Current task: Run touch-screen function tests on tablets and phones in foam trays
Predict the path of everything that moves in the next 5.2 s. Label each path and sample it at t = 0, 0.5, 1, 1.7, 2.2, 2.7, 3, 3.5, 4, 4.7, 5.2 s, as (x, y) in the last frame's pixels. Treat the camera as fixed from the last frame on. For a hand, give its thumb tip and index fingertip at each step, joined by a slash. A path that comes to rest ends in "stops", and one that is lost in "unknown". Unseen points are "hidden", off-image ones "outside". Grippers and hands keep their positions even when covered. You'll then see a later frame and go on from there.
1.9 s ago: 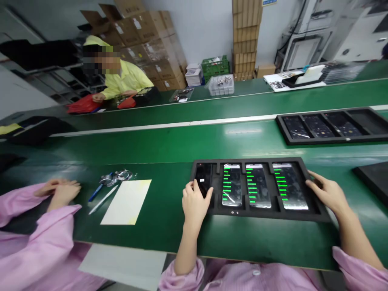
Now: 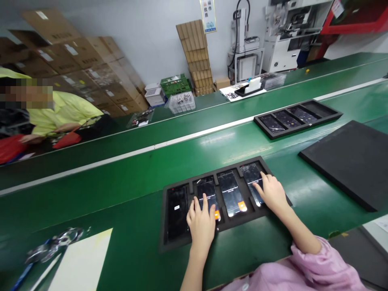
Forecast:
left hand: (209, 205)/(202, 194) (209, 195)/(203, 191) (208, 196)/(203, 191) (208, 196)/(203, 192) (208, 195)/(200, 187) (207, 207)/(197, 197) (211, 201)/(209, 194) (211, 201)/(204, 194) (204, 213)/(207, 192) (209, 213)/(206, 192) (208, 212)/(207, 194)
right hand: (254, 183)/(258, 173) (252, 182)/(253, 174) (240, 184)/(240, 172) (229, 190)/(231, 179) (230, 187)/(233, 172) (237, 204)/(233, 194) (238, 205)/(235, 193) (242, 202)/(237, 193) (242, 209)/(238, 209) (267, 195)/(260, 200) (250, 215)/(249, 198)

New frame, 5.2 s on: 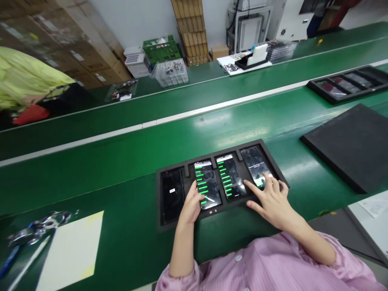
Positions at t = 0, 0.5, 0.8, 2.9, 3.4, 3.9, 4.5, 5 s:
smartphone with lit test screen: (207, 184) (208, 184) (208, 183) hidden hidden (166, 201) (196, 186) (202, 184)
smartphone with lit test screen: (230, 175) (230, 175) (230, 175) (230, 175) (230, 175) (230, 175) (251, 176) (240, 175)
smartphone with lit test screen: (257, 167) (257, 167) (257, 167) hidden (273, 171) (257, 167) stops
left hand: (205, 196)/(203, 178) (192, 176)/(203, 176) (197, 182)/(201, 176) unknown
right hand: (247, 198)/(247, 181) (234, 177)/(232, 167) (230, 193)/(229, 180) unknown

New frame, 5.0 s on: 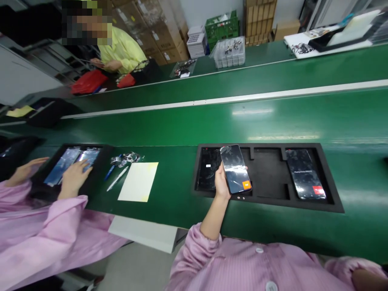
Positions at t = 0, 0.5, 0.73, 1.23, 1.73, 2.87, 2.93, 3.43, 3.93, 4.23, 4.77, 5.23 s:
smartphone with lit test screen: (281, 174) (269, 169) stops
left hand: (223, 164)/(229, 156) (223, 170)/(226, 154) (228, 180)/(229, 156) (232, 191)/(235, 163) (219, 173)/(221, 165) (231, 160)/(231, 156) (230, 159)/(231, 156) unknown

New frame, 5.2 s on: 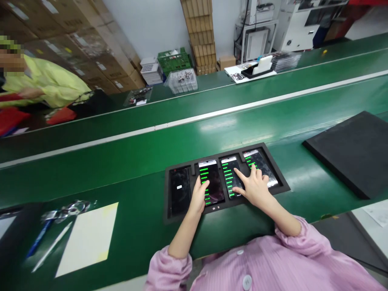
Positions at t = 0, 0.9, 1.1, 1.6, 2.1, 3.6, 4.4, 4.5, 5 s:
left hand: (209, 181)/(206, 172) (211, 189)/(208, 174) (205, 187)/(206, 173) (204, 179)/(206, 171) (197, 168)/(203, 170) (206, 175)/(202, 168) (207, 174)/(202, 167) (207, 174)/(202, 167) (208, 172)/(199, 167)
right hand: (234, 189)/(236, 170) (240, 198)/(240, 181) (239, 187)/(240, 171) (240, 187)/(237, 177) (237, 189)/(236, 175) (232, 189)/(233, 172) (262, 166)/(256, 165) (261, 169)/(255, 170) (262, 164)/(258, 160)

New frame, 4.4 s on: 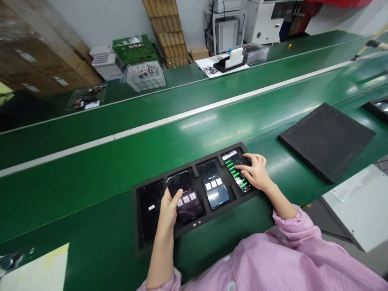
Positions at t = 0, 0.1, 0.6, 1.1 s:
left hand: (182, 187)/(178, 178) (182, 187)/(178, 178) (184, 185)/(175, 178) (195, 184)/(181, 169)

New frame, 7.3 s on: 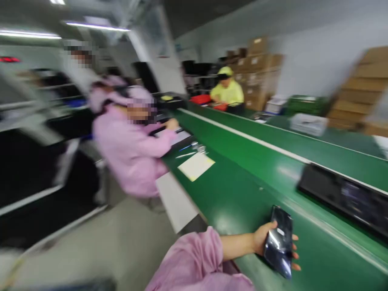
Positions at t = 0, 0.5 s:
black phone with white sticker: (279, 241) (216, 229)

